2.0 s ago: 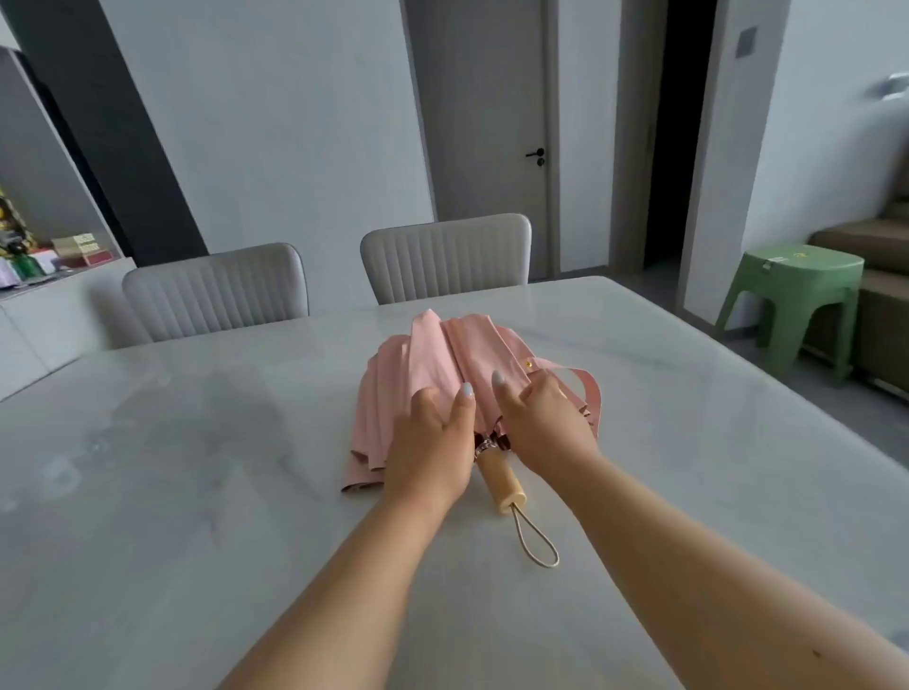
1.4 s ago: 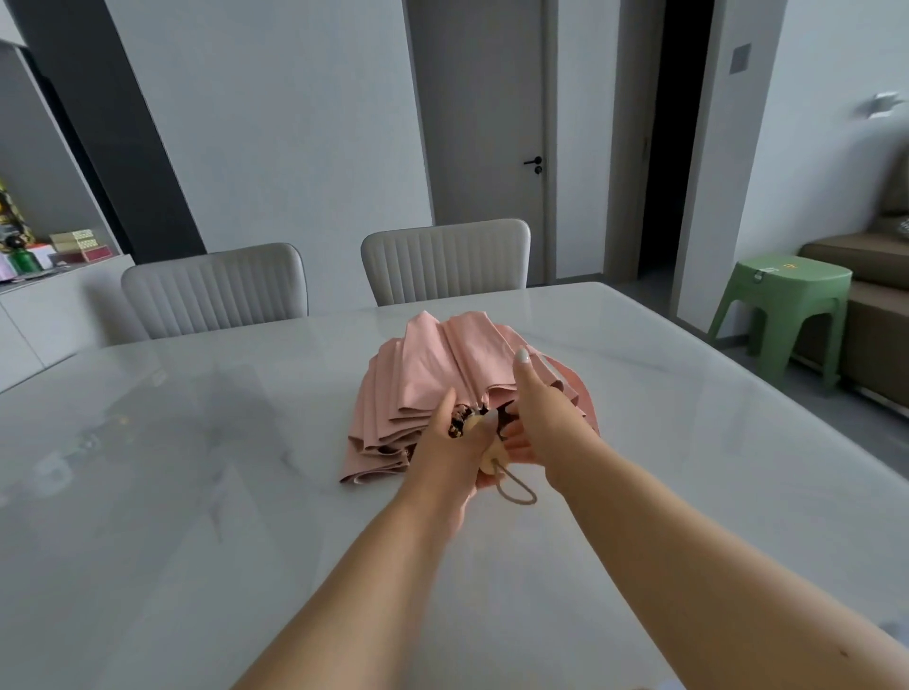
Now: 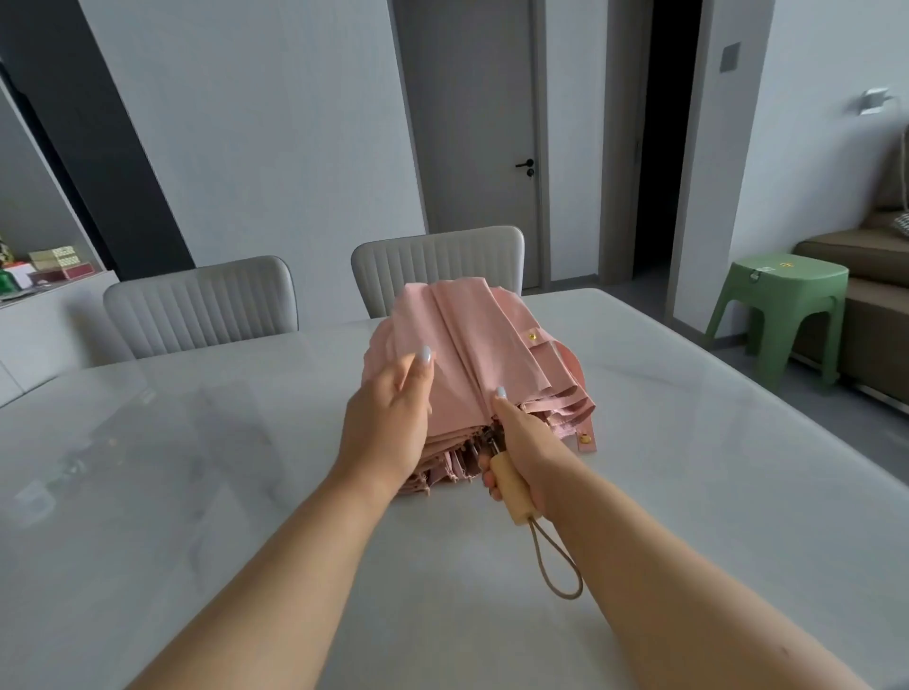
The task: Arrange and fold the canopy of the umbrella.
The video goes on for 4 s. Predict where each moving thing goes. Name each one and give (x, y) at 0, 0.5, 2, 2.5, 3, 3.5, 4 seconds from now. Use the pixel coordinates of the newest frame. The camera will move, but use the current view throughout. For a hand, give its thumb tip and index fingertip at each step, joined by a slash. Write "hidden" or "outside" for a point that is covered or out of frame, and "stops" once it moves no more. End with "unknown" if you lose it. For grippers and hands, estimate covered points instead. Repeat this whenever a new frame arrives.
pink folding umbrella: (469, 381) (488, 359) (465, 347) (481, 359) (480, 355) (481, 359) (471, 360)
left hand: (427, 343)/(441, 376) (463, 219)/(463, 250) (434, 220)/(433, 213) (531, 247)/(512, 312) (428, 254)/(432, 321) (380, 311)/(384, 423) (416, 359)/(403, 380)
right hand: (492, 393)/(482, 439) (498, 395)/(497, 437) (471, 377)/(473, 405) (510, 364)/(469, 419) (531, 349)/(484, 416) (535, 353)/(488, 423) (497, 370)/(494, 427)

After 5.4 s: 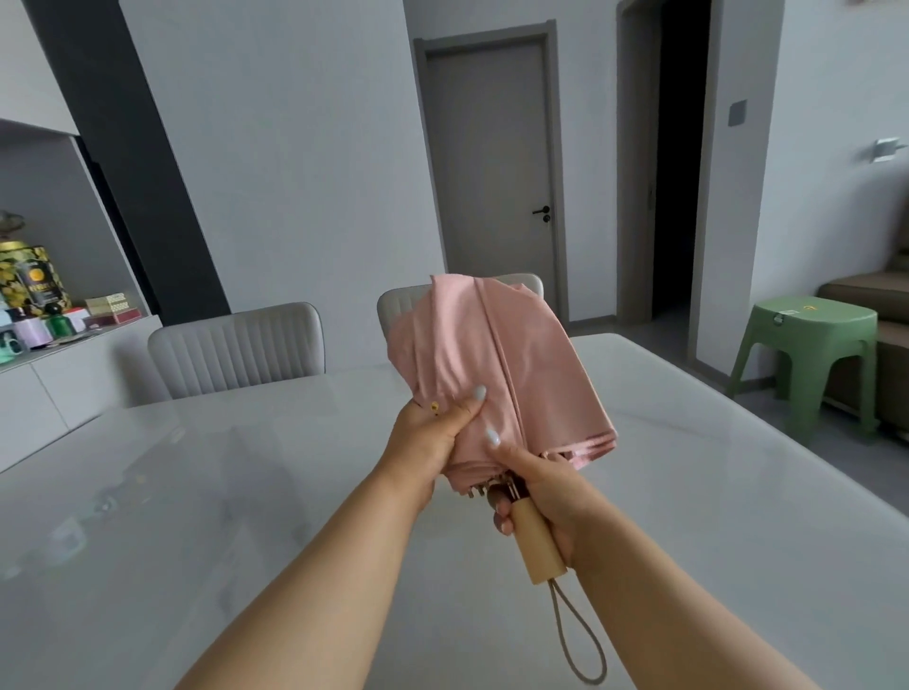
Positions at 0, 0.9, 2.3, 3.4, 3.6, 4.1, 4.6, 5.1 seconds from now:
pink folding umbrella: (497, 384) (489, 394) (490, 400) (485, 402) (482, 398) (487, 400) (481, 401) (481, 406)
left hand: (490, 388)/(477, 397) (426, 285)/(423, 294) (420, 259)/(420, 269) (464, 255)/(451, 293) (451, 233)/(445, 266) (432, 241)/(428, 267) (446, 268)/(442, 282) (453, 250)/(454, 281)
right hand: (477, 443)/(482, 474) (480, 456)/(490, 483) (478, 453)/(486, 476) (479, 462)/(474, 482) (477, 465)/(475, 482) (483, 458)/(474, 477) (478, 466)/(471, 489) (475, 470)/(471, 496)

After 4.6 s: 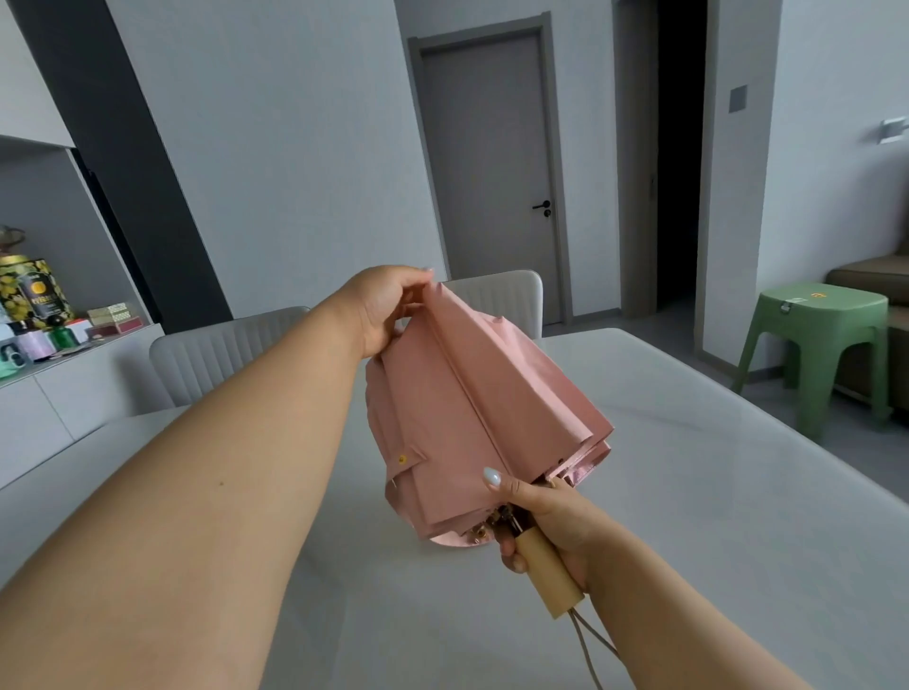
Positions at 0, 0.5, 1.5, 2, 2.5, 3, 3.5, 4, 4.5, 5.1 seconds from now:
pink folding umbrella: (477, 413) (478, 417) (496, 411) (498, 414) (487, 398) (478, 387) (508, 395) (499, 406) (493, 406) (488, 404)
left hand: (439, 276)/(434, 292) (445, 258)/(447, 289) (425, 342)/(426, 320) (423, 343)/(414, 320) (466, 356)/(403, 350) (451, 347)/(403, 338) (473, 348)/(400, 345) (444, 255)/(432, 307) (461, 281)/(462, 292) (445, 222)/(439, 271)
right hand: (474, 481)/(469, 504) (471, 486)/(469, 510) (499, 446)/(490, 480) (484, 475)/(491, 497) (482, 460)/(478, 490) (486, 465)/(452, 483) (477, 490)/(483, 497) (476, 499)/(479, 502) (470, 511)/(469, 516) (465, 510)/(469, 516)

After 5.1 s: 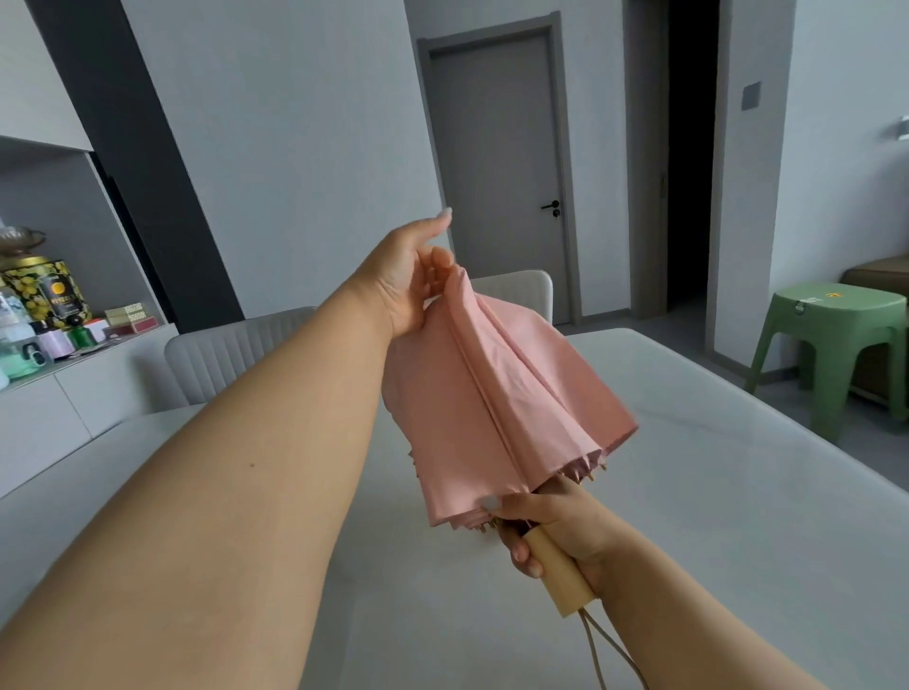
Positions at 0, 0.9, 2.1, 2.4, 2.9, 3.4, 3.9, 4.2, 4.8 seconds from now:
pink folding umbrella: (500, 404) (499, 417) (525, 406) (523, 403) (503, 403) (522, 405) (529, 403) (521, 406) (508, 401)
left hand: (457, 224)/(451, 272) (478, 264)/(462, 321) (502, 351)/(461, 331) (483, 352)/(426, 351) (458, 367)/(455, 378) (479, 368)/(479, 380) (449, 345)/(401, 359) (447, 258)/(437, 314) (442, 249)/(443, 295)
right hand: (478, 510)/(481, 515) (485, 515)/(486, 520) (493, 470)/(503, 498) (493, 481)/(500, 499) (476, 491)/(482, 486) (509, 503)/(488, 500) (505, 500)/(497, 491) (502, 506)/(495, 494) (497, 509)/(497, 510)

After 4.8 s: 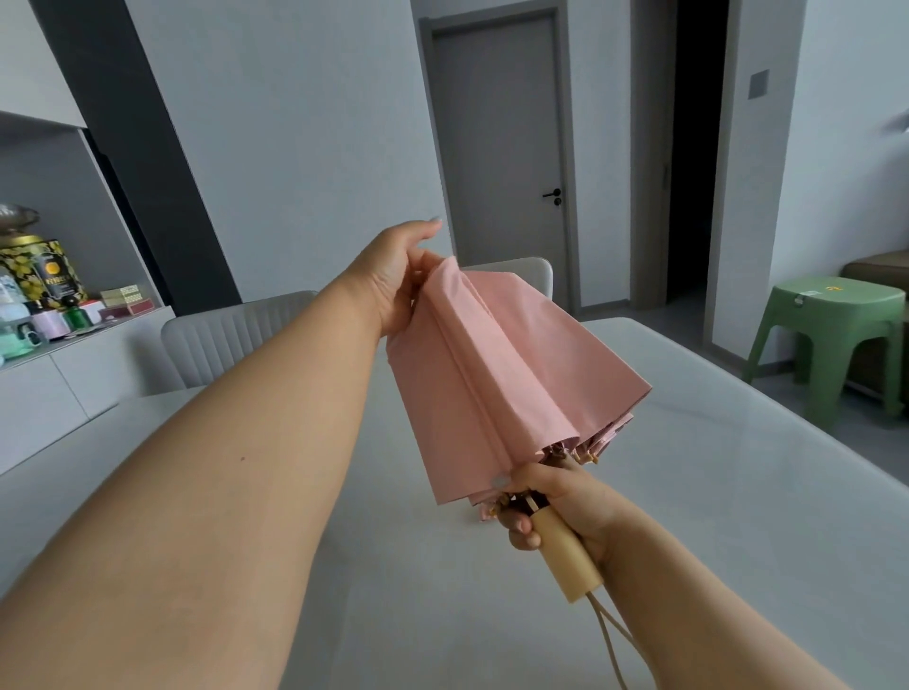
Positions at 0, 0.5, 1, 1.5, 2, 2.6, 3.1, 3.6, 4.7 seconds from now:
pink folding umbrella: (507, 384) (491, 397) (488, 401) (488, 401) (487, 399) (488, 399) (491, 392) (510, 394) (516, 395)
left hand: (443, 229)/(443, 276) (447, 259)/(427, 279) (464, 300)/(452, 303) (447, 257)/(429, 281) (443, 294)/(436, 272) (441, 249)/(440, 278) (436, 244)/(425, 264) (425, 328)/(442, 314) (499, 335)/(456, 308)
right hand: (494, 491)/(494, 491) (490, 506)/(492, 496) (488, 502)/(483, 495) (496, 499)/(491, 490) (494, 500)/(489, 494) (499, 496)/(489, 484) (491, 488)/(489, 477) (489, 475)/(488, 467) (493, 462)/(508, 482)

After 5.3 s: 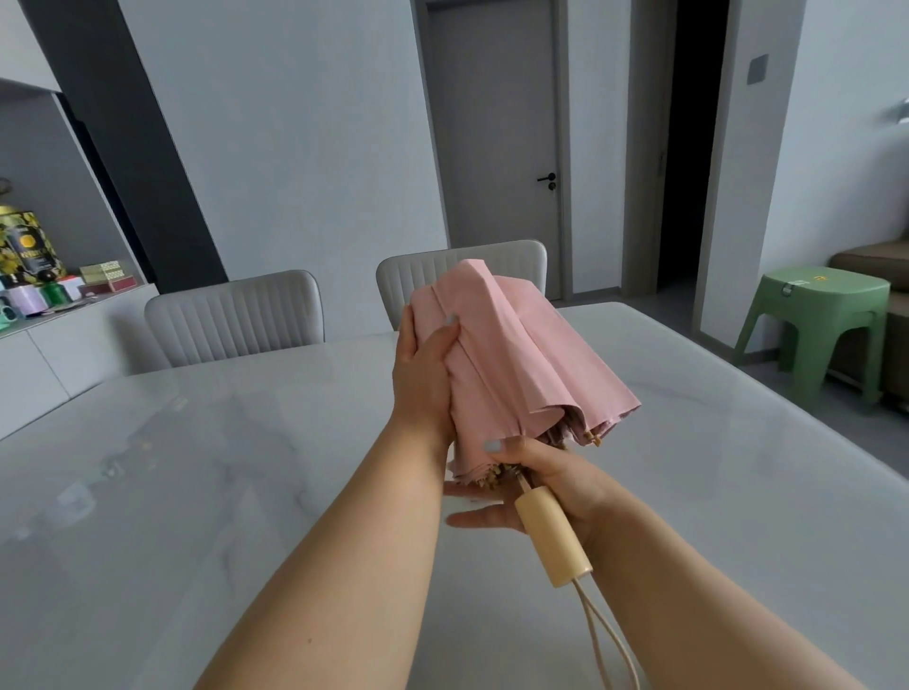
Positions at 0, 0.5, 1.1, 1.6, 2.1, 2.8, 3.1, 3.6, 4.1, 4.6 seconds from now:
pink folding umbrella: (511, 373) (516, 374) (494, 379) (500, 368) (485, 381) (486, 385) (481, 384) stops
left hand: (458, 321)/(421, 302) (460, 328)/(432, 316) (442, 246)/(436, 279) (429, 227)/(428, 263) (446, 252)/(427, 262) (437, 276)/(431, 278) (439, 298)/(435, 265) (423, 246)/(421, 238) (424, 267)/(421, 260) (424, 287)/(427, 280)
right hand: (474, 459)/(449, 457) (485, 465)/(472, 454) (480, 482)/(482, 473) (489, 467)/(493, 463) (479, 485)/(486, 471) (486, 474)/(487, 466) (479, 482)/(481, 470) (485, 489)/(478, 469) (484, 492)/(472, 468) (485, 488)/(480, 468)

